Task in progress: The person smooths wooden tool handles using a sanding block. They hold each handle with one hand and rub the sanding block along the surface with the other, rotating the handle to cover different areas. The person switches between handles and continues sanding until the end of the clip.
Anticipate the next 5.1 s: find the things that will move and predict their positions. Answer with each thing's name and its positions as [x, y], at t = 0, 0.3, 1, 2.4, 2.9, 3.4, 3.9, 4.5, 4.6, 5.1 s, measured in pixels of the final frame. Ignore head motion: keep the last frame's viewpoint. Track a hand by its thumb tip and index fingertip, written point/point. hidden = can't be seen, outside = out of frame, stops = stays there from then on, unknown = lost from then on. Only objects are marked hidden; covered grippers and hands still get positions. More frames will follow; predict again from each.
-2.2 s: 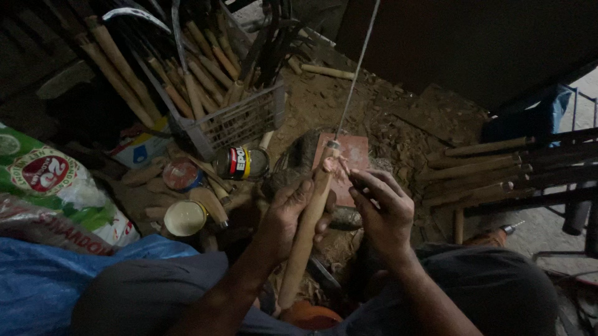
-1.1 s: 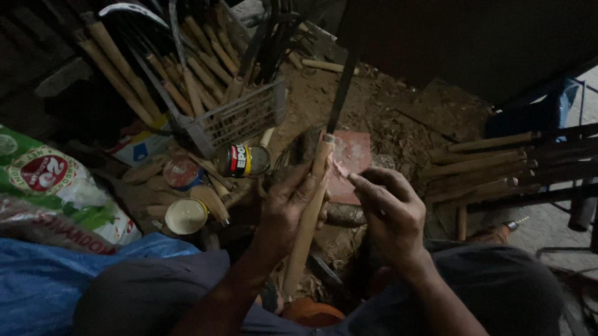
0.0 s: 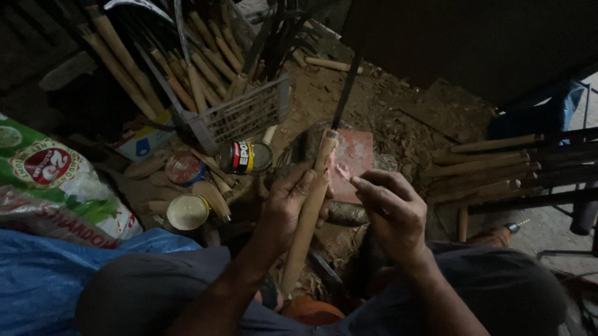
long blade with wooden handle: [329, 142] [328, 142] [337, 151] [328, 143] [329, 143] [328, 142] [337, 150] [344, 156] [344, 154] [335, 146]
small putty applicator stick: [346, 175] [339, 182] [348, 173] [336, 188] [345, 174] [335, 186] [350, 178] [366, 162] [359, 166] [333, 193]
left hand: [307, 172]/[328, 167] [307, 172]/[327, 162] [317, 183]/[329, 162] [309, 171]/[330, 179] [308, 173]/[330, 177] [310, 173]/[325, 159] [313, 180]/[330, 165] [323, 186]/[334, 167] [324, 186]/[332, 167] [313, 177]/[327, 162]
right hand: [358, 192]/[354, 179] [355, 195]/[344, 184] [361, 186]/[360, 169] [354, 198]/[343, 189] [357, 189]/[355, 176] [353, 199]/[344, 189] [364, 190]/[362, 177] [375, 173]/[376, 161] [371, 178]/[369, 164] [351, 201]/[343, 191]

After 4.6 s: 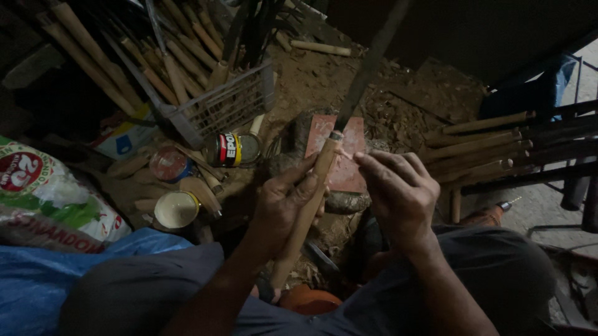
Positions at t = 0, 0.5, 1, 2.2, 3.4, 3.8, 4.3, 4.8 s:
long blade with wooden handle: [333, 143] [323, 135] [318, 132] [330, 143] [326, 140] [321, 133] stops
small putty applicator stick: [349, 155] [323, 184] [327, 178] [347, 160] [331, 169] [338, 176] [333, 165] [342, 162]
left hand: [313, 178]/[322, 156] [302, 168]/[316, 151] [292, 162]/[317, 173] [300, 171]/[324, 162] [308, 174]/[315, 152] [296, 165]/[313, 150] [306, 171]/[317, 151] [296, 166]/[319, 167]
right hand: [361, 166]/[359, 153] [342, 191]/[333, 181] [341, 185]/[336, 173] [360, 169]/[359, 154] [348, 175]/[342, 169] [346, 179]/[340, 174] [348, 172]/[341, 165] [356, 177]/[354, 163]

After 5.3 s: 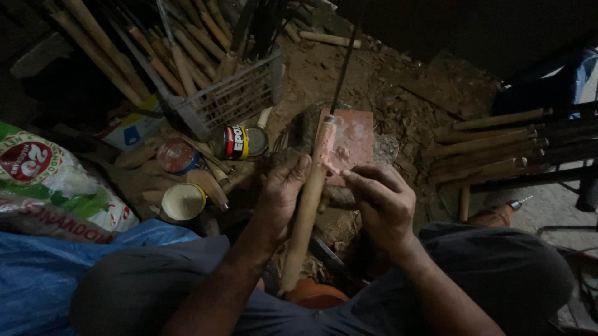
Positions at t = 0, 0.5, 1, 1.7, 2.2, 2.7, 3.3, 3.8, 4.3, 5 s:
long blade with wooden handle: [328, 128] [331, 129] [327, 124] [328, 126] [335, 130] [336, 130] [340, 133] stops
small putty applicator stick: [335, 171] [344, 153] [338, 163] [335, 173] [338, 171] [341, 175] [345, 173] [355, 165] [341, 175] [370, 152]
left hand: [301, 157]/[325, 168] [301, 159]/[325, 165] [304, 157]/[324, 163] [308, 158]/[327, 152] [311, 161]/[332, 148] [308, 159]/[331, 150] [315, 164]/[331, 148] [320, 170]/[332, 154] [319, 168]/[329, 150] [313, 166]/[331, 153]
right hand: [352, 183]/[347, 173] [360, 169]/[358, 153] [352, 178]/[348, 167] [350, 190]/[342, 177] [351, 189]/[346, 174] [358, 192]/[353, 175] [367, 183]/[356, 172] [373, 175]/[365, 163] [361, 185]/[352, 175] [381, 158]/[387, 141]

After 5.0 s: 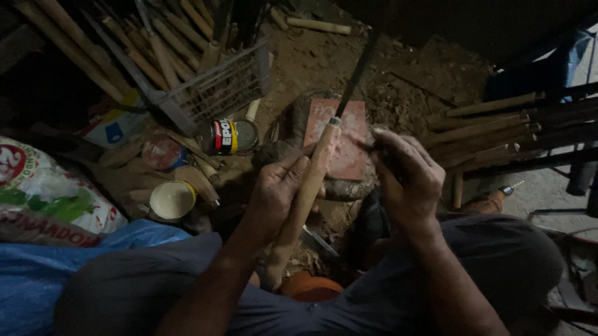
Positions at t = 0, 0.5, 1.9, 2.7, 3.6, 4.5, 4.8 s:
small putty applicator stick: [362, 144] [338, 159] [339, 162] [343, 165] [357, 148] [350, 154] [345, 162]
left hand: [304, 161]/[322, 146] [294, 156]/[317, 143] [293, 155]/[324, 146] [304, 162]/[327, 146] [306, 165]/[332, 151] [312, 166]/[324, 144] [312, 165]/[323, 144]
right hand: [373, 150]/[379, 132] [353, 167]/[350, 156] [348, 178]/[345, 168] [356, 175]/[356, 161] [368, 158]/[371, 146] [363, 162]/[360, 157] [357, 171]/[352, 165]

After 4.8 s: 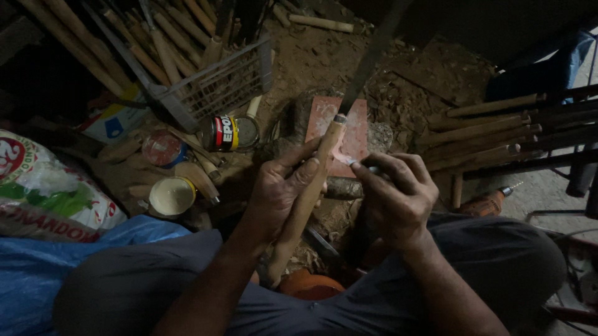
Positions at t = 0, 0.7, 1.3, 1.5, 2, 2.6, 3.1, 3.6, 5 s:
small putty applicator stick: [348, 161] [356, 141] [351, 149] [348, 147] [337, 165] [346, 153] [344, 151] [341, 164] [367, 140]
left hand: [314, 163]/[325, 142] [315, 164]/[324, 143] [304, 155]/[321, 136] [305, 157]/[323, 139] [303, 154]/[322, 139] [299, 153]/[329, 143] [303, 157]/[334, 149] [297, 154]/[329, 144] [308, 161]/[330, 150]
right hand: [359, 170]/[354, 163] [371, 150]/[368, 140] [362, 159]/[366, 146] [360, 157]/[358, 148] [352, 171]/[347, 165] [356, 163]/[357, 154] [350, 167]/[350, 156] [351, 178]/[349, 168] [377, 150]/[381, 141]

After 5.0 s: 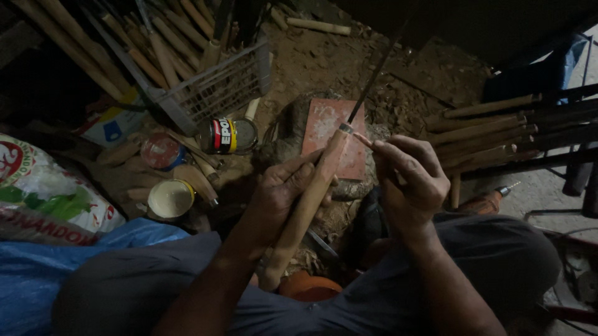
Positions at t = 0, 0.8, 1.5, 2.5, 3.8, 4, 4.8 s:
long blade with wooden handle: [342, 135] [335, 129] [322, 118] [295, 97] [312, 102] [316, 104] [369, 151]
small putty applicator stick: [364, 141] [337, 172] [348, 156] hidden hidden hidden hidden
left hand: [307, 162]/[329, 151] [301, 157]/[325, 146] [302, 158]/[317, 135] [284, 147]/[292, 112] [281, 148]/[314, 138] [279, 152]/[319, 142] [318, 192]/[359, 193]
right hand: [375, 151]/[379, 142] [351, 181]/[347, 174] [341, 160]/[342, 147] [335, 166]/[336, 152] [349, 144]/[350, 130] [386, 211]/[383, 180] [360, 237]/[364, 174]

